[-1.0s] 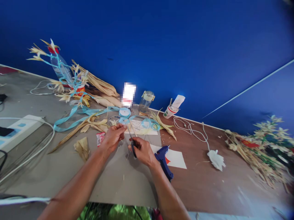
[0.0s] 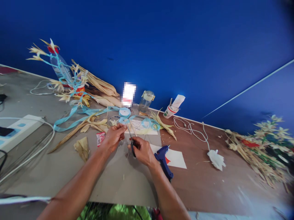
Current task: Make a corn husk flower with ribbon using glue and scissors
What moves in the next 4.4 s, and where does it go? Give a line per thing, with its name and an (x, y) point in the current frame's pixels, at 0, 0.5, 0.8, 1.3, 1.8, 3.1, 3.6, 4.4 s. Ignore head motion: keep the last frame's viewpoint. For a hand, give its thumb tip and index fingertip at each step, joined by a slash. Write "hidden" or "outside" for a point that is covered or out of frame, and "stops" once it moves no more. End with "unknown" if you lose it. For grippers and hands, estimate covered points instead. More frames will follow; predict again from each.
black-handled scissors: (132, 141) (132, 142) (132, 141) (132, 141) (132, 141) (135, 133) stops
small corn husk flower: (127, 127) (127, 127) (127, 127) (127, 127) (126, 126) (132, 131) stops
left hand: (129, 126)/(125, 129) (129, 126)/(125, 129) (129, 126)/(125, 129) (129, 126)/(125, 129) (129, 126)/(125, 129) (136, 131)/(130, 133) stops
right hand: (130, 146)/(129, 140) (130, 146)/(129, 140) (130, 145)/(129, 140) (130, 146)/(129, 140) (130, 146)/(129, 140) (136, 139)/(137, 131) (135, 139)/(135, 131) (135, 140)/(133, 139)

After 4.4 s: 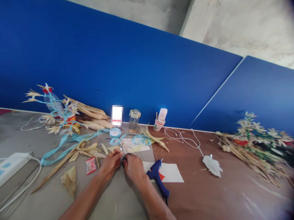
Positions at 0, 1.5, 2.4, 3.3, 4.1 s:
small corn husk flower: (121, 153) (125, 152) (129, 149) (126, 159) (129, 154)
left hand: (125, 151)/(121, 155) (125, 151)/(122, 153) (125, 154)/(126, 157) (128, 164)/(127, 172) (129, 155)/(128, 157)
right hand: (126, 160)/(125, 159) (128, 155)/(128, 158) (133, 152)/(134, 156) (129, 159)/(131, 161) (133, 156)/(132, 158)

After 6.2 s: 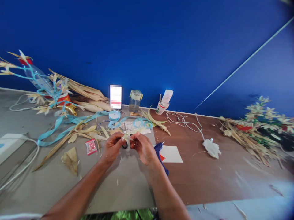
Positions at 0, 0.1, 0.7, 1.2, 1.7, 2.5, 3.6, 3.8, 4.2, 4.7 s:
blue hot glue gun: (158, 152) (158, 152) (158, 152) (158, 152) (158, 152) (158, 152) (158, 152) (158, 152) (153, 157) (152, 157)
small corn husk flower: (126, 138) (126, 138) (127, 138) (127, 139) (127, 136) (125, 137) (122, 134) (118, 132) (114, 132) (113, 132)
left hand: (125, 139)/(125, 138) (125, 139)/(124, 138) (125, 137)/(125, 137) (132, 146)/(131, 146) (126, 135)/(124, 139) (127, 137)/(126, 139) (125, 135)/(121, 138) (121, 133)/(116, 136) (116, 132)/(114, 134) (117, 132)/(114, 135)
right hand: (136, 132)/(132, 140) (137, 132)/(131, 140) (129, 144)/(131, 147) (131, 148)/(132, 150) (131, 137)/(131, 137) (126, 137)/(128, 139) (140, 130)/(140, 132) (137, 132)/(138, 131) (160, 159)/(164, 150) (159, 162)/(159, 154)

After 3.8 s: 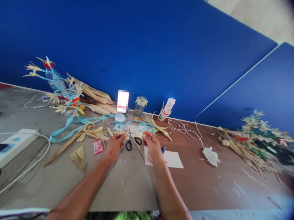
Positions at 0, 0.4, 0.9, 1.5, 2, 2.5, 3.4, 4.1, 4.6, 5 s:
blue hot glue gun: (163, 151) (158, 158) (157, 158) (142, 131) (142, 129) (139, 129) (140, 130) (141, 130) (143, 129) (142, 131)
small corn husk flower: (126, 133) (122, 133) (121, 133) (123, 133) (129, 138) (130, 138) (129, 137) (126, 135) (123, 133) (129, 145)
left hand: (129, 134)/(124, 137) (125, 133)/(122, 135) (126, 133)/(122, 136) (127, 134)/(123, 137) (133, 137)/(130, 143) (133, 140)/(130, 142) (131, 135)/(127, 138) (119, 141)/(121, 141) (126, 135)/(124, 139) (124, 140)/(130, 139)
right hand: (144, 134)/(144, 134) (163, 162)/(167, 154) (162, 165)/(162, 157) (140, 136)/(140, 133) (133, 135)/(136, 132) (133, 138)/(135, 134) (133, 138)/(134, 135) (135, 137)/(137, 135) (135, 136)/(137, 133) (136, 135)/(134, 134)

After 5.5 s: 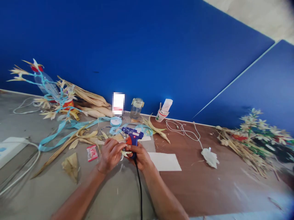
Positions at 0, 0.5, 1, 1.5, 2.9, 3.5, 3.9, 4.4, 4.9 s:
blue hot glue gun: (133, 135) (137, 135) (135, 136) (133, 139) (130, 145) (132, 144) (133, 143) (130, 145) (129, 145)
small corn husk flower: (124, 153) (125, 141) (125, 142) (111, 135) stops
left hand: (119, 148)/(126, 146) (127, 142)/(127, 143) (128, 142)/(125, 145) (115, 135)/(113, 137) (113, 134)/(110, 136) (112, 133)/(109, 136) (112, 133)/(108, 138) stops
right hand: (127, 146)/(128, 140) (128, 144)/(130, 144) (127, 145)/(129, 142) (129, 147)/(128, 147) (126, 152)/(127, 152) unknown

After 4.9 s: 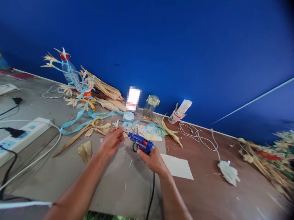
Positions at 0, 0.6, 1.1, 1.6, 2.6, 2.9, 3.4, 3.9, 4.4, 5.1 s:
blue hot glue gun: (142, 142) (142, 142) (143, 143) (141, 143) (144, 142) (145, 138) (148, 138) (166, 165) (173, 165) (173, 165)
small corn husk flower: (124, 130) (123, 129) (123, 129) (124, 130) (122, 129) (123, 128) (125, 130) (130, 135) (134, 138) (135, 141)
left hand: (127, 127)/(122, 132) (126, 127)/(121, 132) (126, 128)/(121, 132) (127, 128)/(120, 132) (125, 127)/(120, 132) (126, 127)/(121, 131) (128, 129)/(123, 132) (135, 137)/(130, 140) (138, 144)/(134, 145) (137, 143)/(131, 146)
right hand: (138, 150)/(138, 150) (139, 149)/(139, 151) (139, 149)/(140, 151) (138, 150)/(139, 152) (140, 149)/(139, 149) (143, 146)/(142, 139) (148, 146)/(150, 137) (168, 170)/(170, 161) (140, 142)/(139, 143) (136, 145)/(137, 148)

